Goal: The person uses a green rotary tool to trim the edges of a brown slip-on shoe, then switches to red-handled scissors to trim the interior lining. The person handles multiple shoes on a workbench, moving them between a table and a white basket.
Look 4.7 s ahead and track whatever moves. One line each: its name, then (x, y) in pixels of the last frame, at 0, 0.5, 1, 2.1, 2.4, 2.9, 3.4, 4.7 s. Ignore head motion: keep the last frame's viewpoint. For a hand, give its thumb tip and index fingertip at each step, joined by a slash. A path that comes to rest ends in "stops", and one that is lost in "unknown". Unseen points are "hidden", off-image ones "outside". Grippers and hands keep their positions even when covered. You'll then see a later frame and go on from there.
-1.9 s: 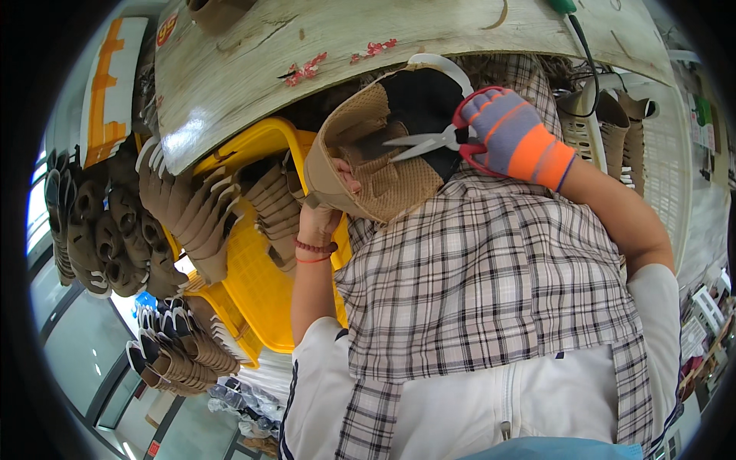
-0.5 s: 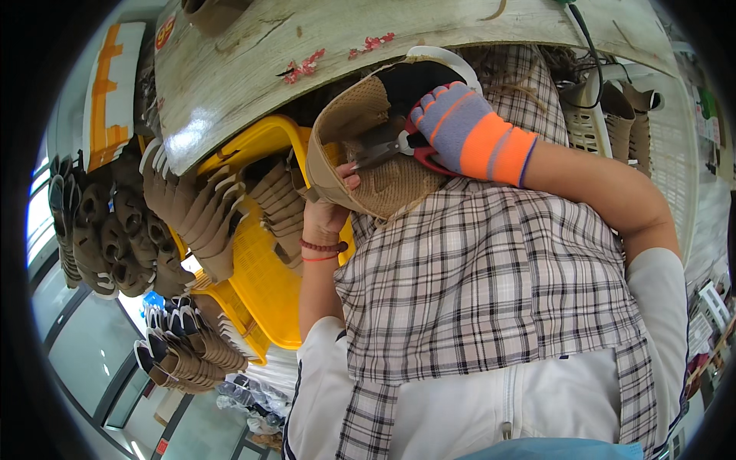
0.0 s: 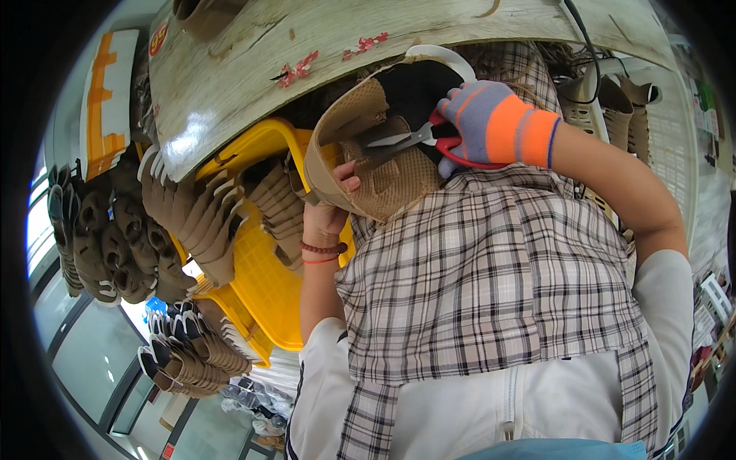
red-handled scissors: (424, 135) (408, 141) (410, 129) (411, 144) (431, 126) (405, 105) (414, 131) (506, 85)
left hand: (355, 181)/(355, 164) (353, 180)/(350, 165) (354, 183)/(349, 168) (358, 181)/(357, 159) (338, 158)/(337, 139) (324, 122)/(324, 102) (336, 123)/(326, 100) unknown
right hand: (451, 145)/(451, 113) (437, 142)/(436, 114) (443, 137)/(444, 116) (431, 170)/(447, 130) (449, 144)/(468, 134) (390, 124)/(452, 133) (421, 156)/(458, 132) (531, 95)/(505, 131)

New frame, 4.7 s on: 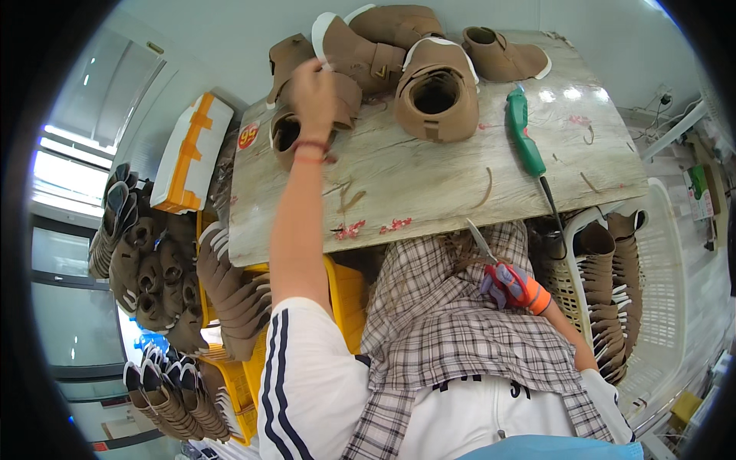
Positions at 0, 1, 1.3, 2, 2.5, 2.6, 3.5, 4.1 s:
red-handled scissors: (489, 258) (479, 253) (456, 256) (452, 260) (456, 262) (447, 262) (414, 261) (418, 261)
brown slip-on shoe upper: (301, 131) (401, 274) (400, 269) (405, 277) (409, 275) (408, 275) (407, 283) (409, 284)
left hand: (332, 69)/(325, 58) (335, 288)/(358, 283) (341, 294)/(360, 294) (364, 270)/(368, 259) (367, 271)/(374, 261) stops
right hand: (503, 265)/(487, 291) (481, 275)/(491, 253) (467, 265)/(471, 245) (466, 267)/(466, 249) (470, 270)/(473, 254) (458, 267)/(461, 250) (436, 263)/(432, 246) (441, 260)/(439, 245)

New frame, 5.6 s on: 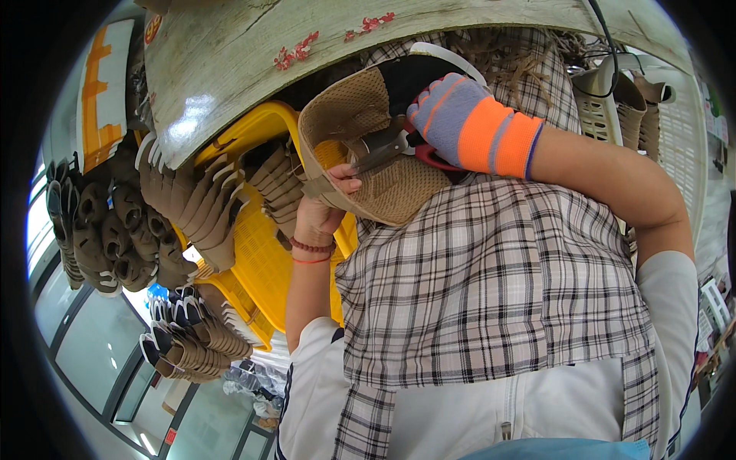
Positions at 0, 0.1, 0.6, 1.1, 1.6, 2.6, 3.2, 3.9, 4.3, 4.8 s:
red-handled scissors: (404, 143) (408, 140) (448, 133) (460, 130) (456, 125) (426, 135) (470, 121) (454, 117) (423, 107) (415, 103)
brown slip-on shoe upper: (379, 140) (380, 140) (391, 134) (393, 130) (397, 132) (394, 132) (396, 126) (393, 125) stops
left hand: (354, 184)/(350, 170) (355, 184)/(351, 170) (353, 177)/(354, 163) (354, 174)/(355, 159) (364, 177)/(362, 157) (360, 175)/(357, 160) (361, 142)/(353, 136) (315, 140)/(322, 119) (320, 113)/(318, 90) (328, 112)/(324, 92)
right hand: (437, 130)/(430, 116) (448, 138)/(442, 121) (476, 130)/(467, 109) (489, 138)/(489, 117) (483, 136)/(478, 104) (450, 151)/(463, 126) (474, 136)/(516, 144) (461, 133)/(504, 142) (444, 122)/(476, 138) (401, 121)/(468, 136)

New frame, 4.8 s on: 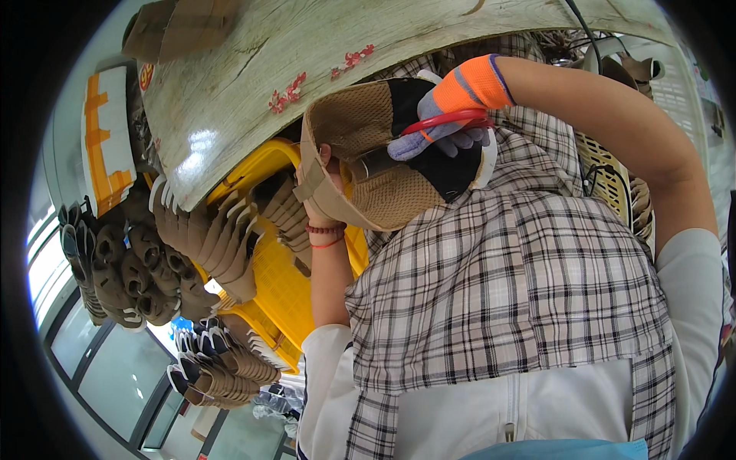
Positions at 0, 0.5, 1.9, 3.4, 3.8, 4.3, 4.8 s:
red-handled scissors: (405, 132) (400, 144) (486, 120) (414, 140) (411, 153) (450, 148) (432, 158)
brown slip-on shoe upper: (386, 154) (388, 155) (300, 180) (288, 164) (321, 169) (373, 166) (374, 162)
left hand: (326, 148)/(320, 127) (319, 148)/(318, 129) (263, 199)/(243, 154) (222, 220)/(219, 194) (258, 210)/(257, 181) (312, 164)/(326, 140) (318, 163)/(335, 140)
right hand: (394, 153)/(461, 156) (413, 154)/(447, 153) (519, 154)/(497, 153) (457, 182)/(457, 183) (421, 186)/(433, 199) (471, 173)/(488, 159) (437, 187)/(461, 168)

